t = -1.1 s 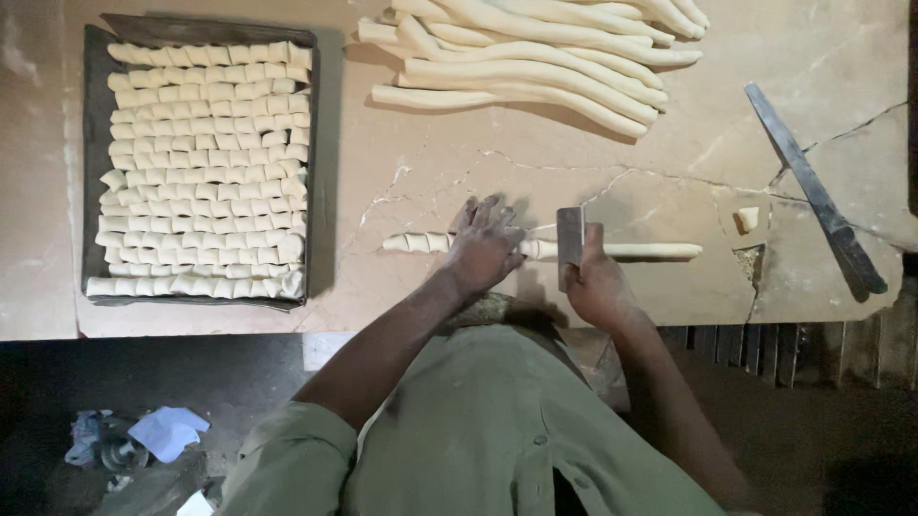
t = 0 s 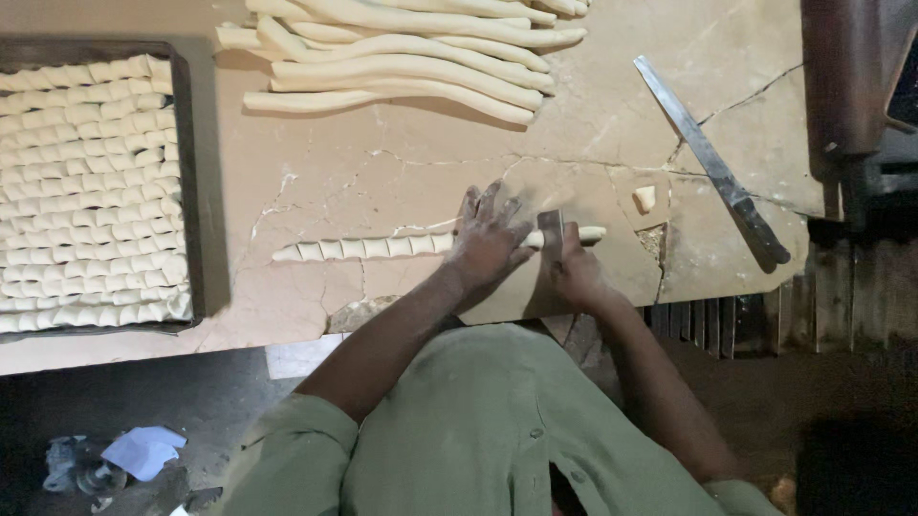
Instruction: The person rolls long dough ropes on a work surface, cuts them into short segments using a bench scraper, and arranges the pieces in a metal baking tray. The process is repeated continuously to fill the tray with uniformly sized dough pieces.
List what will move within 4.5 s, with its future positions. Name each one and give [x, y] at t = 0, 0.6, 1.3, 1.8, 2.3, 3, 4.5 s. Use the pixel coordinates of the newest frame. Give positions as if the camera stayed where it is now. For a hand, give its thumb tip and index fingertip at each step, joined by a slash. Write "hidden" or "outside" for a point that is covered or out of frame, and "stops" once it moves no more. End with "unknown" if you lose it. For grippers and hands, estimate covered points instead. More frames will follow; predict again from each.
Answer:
metal bench scraper: [551, 239] [606, 232] [619, 239] [627, 244] [606, 202] [606, 227] [606, 227]
long segmented dough rope: [438, 244] [433, 245] [433, 245] [433, 245] [433, 245] [433, 245] [354, 231]
small dough lump: [644, 198] [644, 198] [597, 201] [610, 204] [600, 198] [596, 83] [582, 108]
left hand: [529, 255]/[526, 226] [564, 247]/[560, 224] [586, 213]/[586, 200] [604, 217]/[601, 207] [606, 199]/[603, 191] [577, 130]/[579, 69] [348, 246]/[345, 214]
right hand: [564, 266]/[591, 221] [598, 258]/[615, 221] [605, 219]/[600, 199] [612, 261]/[649, 244] [602, 213]/[633, 187] [594, 77]/[607, 57] [388, 243]/[390, 220]

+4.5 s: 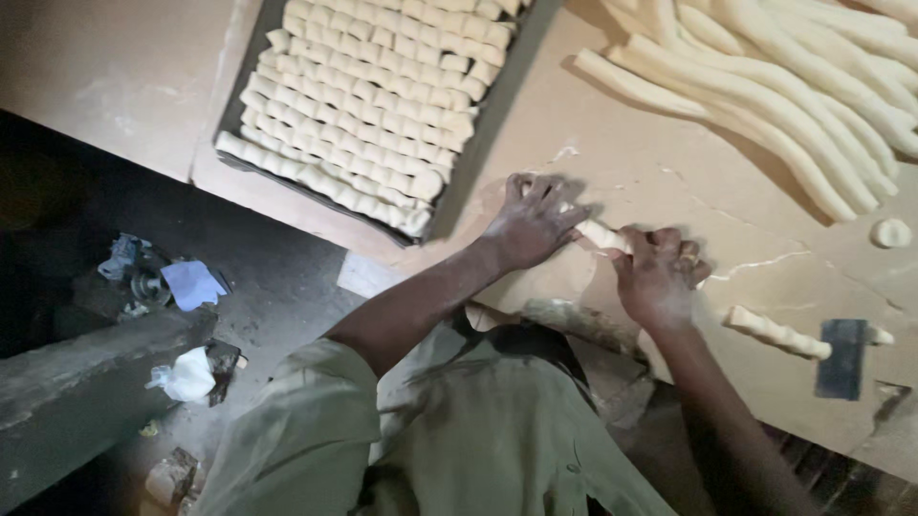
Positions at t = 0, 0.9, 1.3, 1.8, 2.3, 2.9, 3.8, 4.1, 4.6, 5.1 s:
long segmented dough rope: [602, 235] [357, 185] [360, 202] stops
short segmented dough strip: [776, 333] [776, 333] [776, 333] [679, 262] [275, 149] [250, 153] stops
smooth dough rope: hidden hidden hidden hidden hidden hidden [659, 276] [656, 268] [660, 286] [693, 225]
left hand: [577, 242]/[590, 210] [358, 207]/[359, 164] [666, 320]/[693, 272] [688, 279]/[700, 251] [299, 163]/[302, 131] [350, 146]/[331, 89] [618, 324]/[634, 282] [683, 301]/[713, 258] [667, 348]/[696, 300] [711, 171]/[727, 106]
right hand: [610, 258]/[622, 236] [373, 261]/[386, 196] [664, 335]/[678, 315] [859, 262]/[907, 227] [677, 199]/[690, 186] [593, 63]/[632, 13] [772, 329]/[818, 303] [701, 284]/[751, 246] [708, 344]/[747, 305] [817, 177]/outside

